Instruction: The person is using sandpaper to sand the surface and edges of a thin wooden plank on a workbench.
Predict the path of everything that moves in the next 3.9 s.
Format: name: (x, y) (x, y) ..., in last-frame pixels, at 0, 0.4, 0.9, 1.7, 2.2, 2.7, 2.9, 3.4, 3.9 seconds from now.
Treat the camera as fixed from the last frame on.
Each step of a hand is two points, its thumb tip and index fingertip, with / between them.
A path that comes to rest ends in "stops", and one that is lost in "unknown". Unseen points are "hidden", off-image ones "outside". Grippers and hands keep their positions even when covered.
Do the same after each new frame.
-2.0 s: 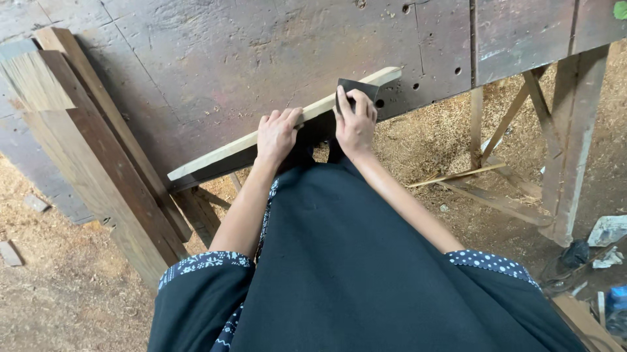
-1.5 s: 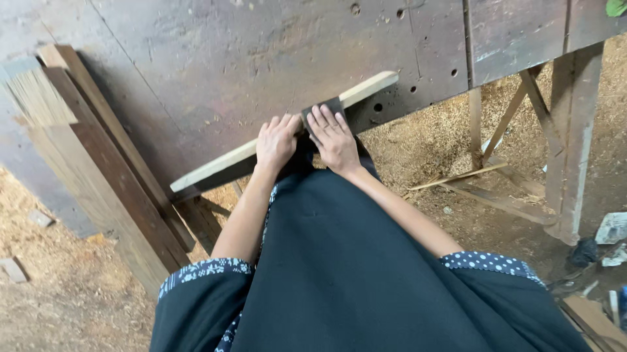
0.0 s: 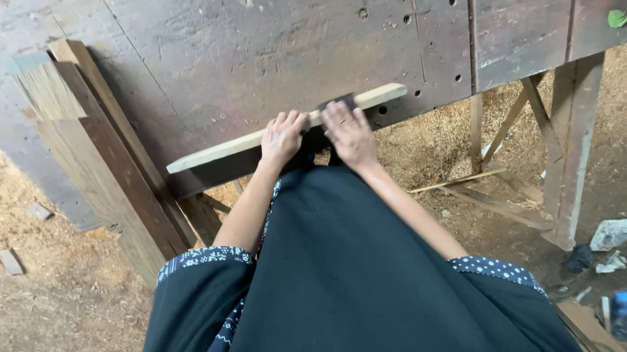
dark square of sandpaper: (337, 110) (358, 101) (333, 120) (340, 109) (366, 104) (340, 118) (385, 101) (333, 118) (359, 104)
right hand: (329, 133)/(325, 112) (342, 118)/(343, 97) (321, 144)/(319, 123) (329, 131)/(327, 109) (344, 119)/(353, 97) (333, 141)/(330, 123) (367, 115)/(372, 97) (322, 142)/(321, 121) (341, 119)/(347, 98)

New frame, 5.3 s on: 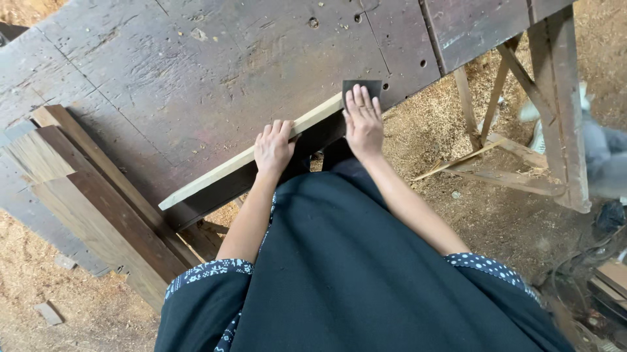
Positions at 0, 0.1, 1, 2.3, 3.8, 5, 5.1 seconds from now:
dark square of sandpaper: (362, 96) (334, 108) (348, 99) (323, 104) (368, 89) (351, 92) (351, 87)
left hand: (291, 139)/(289, 122) (292, 138)/(289, 122) (291, 141)/(288, 125) (292, 132)/(283, 124) (315, 125)/(306, 113) stops
right hand: (345, 108)/(346, 89) (322, 126)/(321, 111) (342, 114)/(335, 101) (322, 126)/(314, 113) (357, 108)/(356, 93) (337, 116)/(333, 99) (342, 105)/(334, 89)

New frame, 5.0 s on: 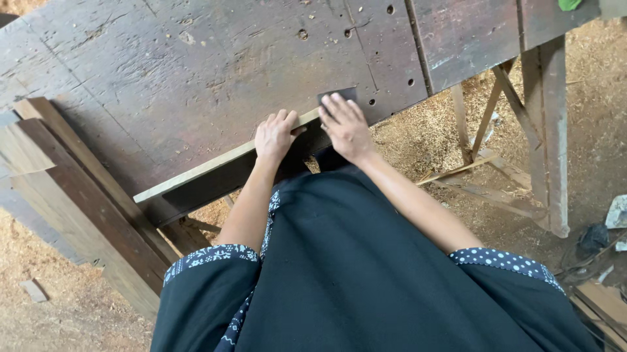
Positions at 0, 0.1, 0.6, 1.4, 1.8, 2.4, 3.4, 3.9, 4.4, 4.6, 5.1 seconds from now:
thin pale wooden plank: (247, 148) (246, 148) (249, 146) (257, 134) (263, 133) (279, 137) (268, 142) (283, 138) (284, 132) stops
dark square of sandpaper: (338, 104) (339, 99) (329, 102) (347, 86) (356, 76) (342, 97) (312, 114) (319, 115) (331, 100) (312, 116) (336, 95)
left hand: (304, 130)/(293, 120) (305, 129)/(293, 119) (273, 139)/(265, 125) (290, 129)/(282, 108) (295, 138)/(287, 100) (309, 142)/(304, 100) (287, 147)/(278, 113) (274, 163)/(259, 126) (277, 155)/(263, 121) (276, 151)/(266, 116) (270, 146)/(271, 114)
right hand: (324, 126)/(321, 109) (329, 115)/(322, 99) (315, 122)/(312, 105) (333, 104)/(333, 86) (336, 92)/(335, 75) (329, 116)/(324, 100) (309, 138)/(297, 121) (315, 137)/(305, 124) (314, 115)/(313, 99) (304, 136)/(298, 123) (319, 111)/(318, 93)

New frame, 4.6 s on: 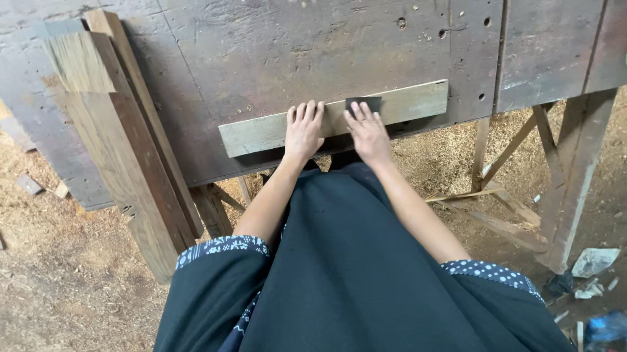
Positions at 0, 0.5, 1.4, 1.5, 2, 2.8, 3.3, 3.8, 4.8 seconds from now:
thin pale wooden plank: (334, 118) (331, 114) (310, 116) (305, 117) (304, 122) (306, 115) (299, 119) (299, 120) (299, 115)
dark square of sandpaper: (363, 110) (394, 95) (362, 110) (388, 108) (371, 127) (412, 107) (361, 114) (391, 102) (395, 95)
left hand: (318, 136)/(320, 98) (313, 129)/(326, 97) (327, 133)/(345, 102) stops
right hand: (349, 128)/(346, 113) (372, 106)/(376, 89) (351, 127)/(348, 110) (369, 116)/(373, 100) (355, 139)/(356, 125) (395, 112)/(396, 100) (357, 130)/(349, 120) (372, 109)/(374, 97) (373, 105)/(378, 90)

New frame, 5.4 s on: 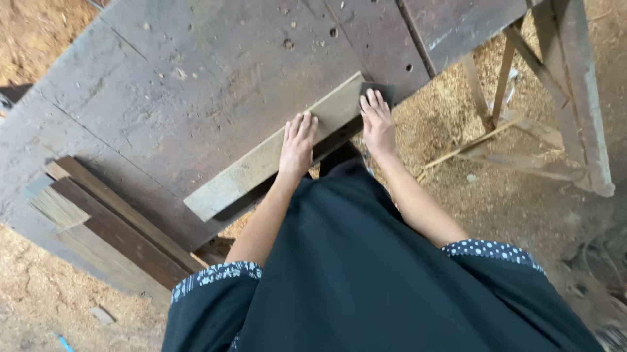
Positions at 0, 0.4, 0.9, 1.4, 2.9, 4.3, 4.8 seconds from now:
thin pale wooden plank: (280, 147) (281, 142) (282, 145) (292, 142) (289, 142) (293, 138) (296, 138)
dark square of sandpaper: (377, 96) (360, 107) (351, 93) (371, 86) (374, 82) (370, 96) (360, 115)
right hand: (360, 120)/(357, 104) (346, 125)/(341, 113) (350, 110)/(342, 101) (353, 99)/(358, 78) (364, 93)/(362, 77) (359, 116)/(351, 103) (351, 127)/(345, 123)

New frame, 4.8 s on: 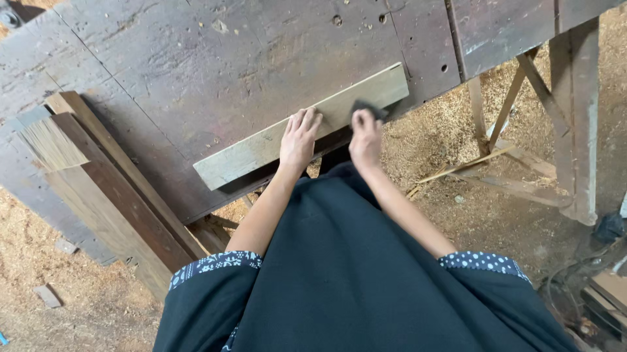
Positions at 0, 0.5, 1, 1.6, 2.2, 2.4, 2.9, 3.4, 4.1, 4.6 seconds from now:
thin pale wooden plank: (303, 127) (300, 125) (298, 130) (307, 128) (329, 109) (334, 104) (337, 111) stops
dark square of sandpaper: (368, 113) (373, 107) (389, 102) (397, 87) (354, 86) (388, 61) (350, 97) (367, 99) (392, 103) (383, 92)
left hand: (310, 133)/(319, 111) (310, 137)/(321, 110) (318, 134)/(330, 110) (327, 138)/(332, 108) (316, 129)/(318, 96) (326, 131)/(318, 95) (322, 127)/(318, 97) (323, 134)/(320, 100) (322, 139)/(318, 104) (328, 140)/(327, 109)
right hand: (358, 124)/(352, 120) (370, 124)/(361, 112) (376, 118)/(376, 101) (384, 99)/(384, 83) (348, 103)/(344, 90) (377, 79)/(376, 62) (348, 118)/(338, 106) (365, 114)/(356, 111) (385, 121)/(379, 109) (373, 111)/(369, 95)

